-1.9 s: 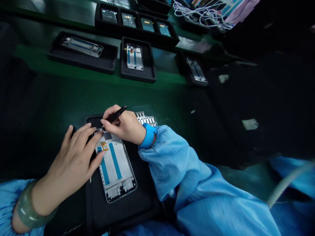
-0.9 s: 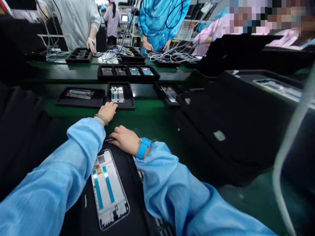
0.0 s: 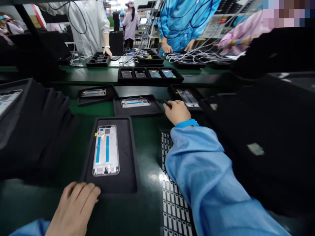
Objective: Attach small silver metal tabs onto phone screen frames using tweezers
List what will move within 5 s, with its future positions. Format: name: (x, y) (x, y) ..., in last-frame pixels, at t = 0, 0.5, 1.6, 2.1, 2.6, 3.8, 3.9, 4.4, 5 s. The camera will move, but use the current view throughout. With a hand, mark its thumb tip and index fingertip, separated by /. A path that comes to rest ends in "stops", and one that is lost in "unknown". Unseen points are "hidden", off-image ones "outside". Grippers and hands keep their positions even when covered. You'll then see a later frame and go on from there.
black tweezers: (167, 104) (172, 145) (177, 131) (181, 131) (166, 128) (130, 138) (128, 140) (127, 140) (131, 138)
black tray with phone frame: (138, 106) (123, 98) stops
black tray with phone frame: (110, 154) hidden (122, 189) stops
clear sheet of metal tabs: (173, 187) (173, 187) (177, 198) (181, 198) (150, 145) stops
small silver metal tab: hidden hidden (157, 139) (163, 134) (148, 130) (114, 148) stops
right hand: (166, 106)/(168, 105) (166, 144)/(165, 141) (162, 129)/(167, 132) (172, 126)/(172, 129) (158, 122)/(158, 126) (116, 139)/(120, 141) (115, 141)/(119, 143) (114, 141)/(118, 144) (117, 138)/(120, 140)

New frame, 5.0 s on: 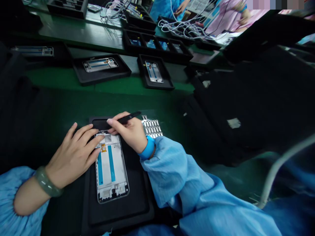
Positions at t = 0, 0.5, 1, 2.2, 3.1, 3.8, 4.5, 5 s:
black tweezers: (125, 119) (119, 117) (116, 120) (112, 122) (109, 127) (125, 107) (149, 96) (160, 80)
black tray with phone frame: (116, 172) (116, 172) (116, 172) (116, 172) (116, 172) (116, 172) (121, 118) (130, 69)
black tray with phone frame: (155, 72) (155, 72) (155, 72) (155, 72) (155, 72) (155, 72) (123, 62) hidden
left hand: (98, 150)/(104, 137) (98, 149)/(104, 135) (98, 149)/(103, 135) (98, 150)/(104, 135) (97, 149)/(105, 137) (106, 117)/(104, 110) (125, 77)/(122, 73) unknown
right hand: (108, 120)/(111, 121) (106, 121)/(108, 117) (105, 123)/(105, 121) (101, 126)/(103, 124) (102, 128)/(101, 127) (123, 111)/(120, 108) (149, 98)/(146, 97) (157, 75)/(151, 83)

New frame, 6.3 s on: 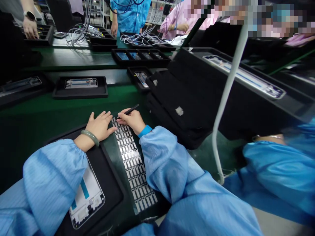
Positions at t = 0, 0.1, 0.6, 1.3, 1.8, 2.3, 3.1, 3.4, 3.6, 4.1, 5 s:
black tweezers: (128, 111) (129, 111) (118, 112) (112, 121) (100, 126) (82, 128) (78, 137) (78, 138) (78, 138) (77, 132) (73, 138)
clear sheet of metal tabs: (132, 163) (133, 162) (122, 153) (107, 128) stops
small silver metal tab: (114, 120) (114, 119) (100, 121) (89, 129) (79, 140) (66, 142) (67, 153) stops
left hand: (116, 128)/(114, 117) (116, 127)/(114, 117) (100, 124)/(98, 112) (88, 132)/(89, 134) (81, 142)/(82, 147) (65, 171)/(62, 156) (67, 177)/(65, 161) (66, 175)/(69, 158) (66, 174)/(70, 157) (67, 173)/(69, 156) (68, 173)/(69, 155)
right hand: (119, 113)/(121, 113) (120, 112)/(121, 112) (108, 112)/(111, 112) (93, 125)/(97, 121) (82, 135)/(85, 126) (68, 137)/(73, 133) (63, 148)/(72, 142) (64, 149)/(73, 143) (64, 149)/(73, 142) (63, 141)/(69, 135) (65, 146)/(64, 143)

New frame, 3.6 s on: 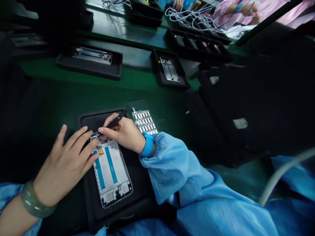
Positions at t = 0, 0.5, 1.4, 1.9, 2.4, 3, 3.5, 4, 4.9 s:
right hand: (99, 131)/(105, 126) (100, 123)/(103, 118) (99, 128)/(99, 125) (98, 129)/(97, 128) (98, 128)/(100, 125) (97, 126)/(100, 124) (98, 127)/(99, 125) stops

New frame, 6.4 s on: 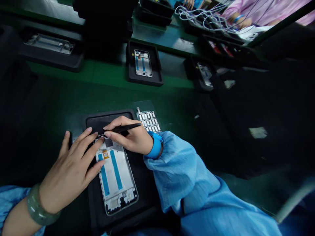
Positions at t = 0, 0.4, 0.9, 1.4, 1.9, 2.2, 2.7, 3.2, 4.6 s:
black tweezers: (123, 128) (120, 127) (120, 127) (113, 122) (115, 125) (115, 126) (116, 131) (119, 126) (113, 121)
right hand: (107, 135)/(107, 130) (107, 133)/(106, 130) (106, 133)/(106, 129) (101, 130)/(103, 127) (103, 130)/(104, 128) (103, 131)/(104, 128) (103, 137)/(103, 133) (104, 133)/(104, 128) (100, 128)/(101, 126)

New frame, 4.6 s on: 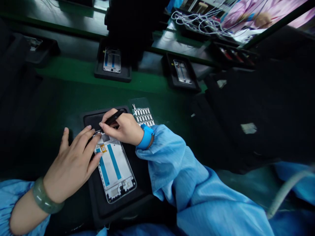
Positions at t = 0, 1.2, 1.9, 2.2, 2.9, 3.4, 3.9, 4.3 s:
left hand: (100, 154)/(101, 135) (98, 144)/(98, 131) stops

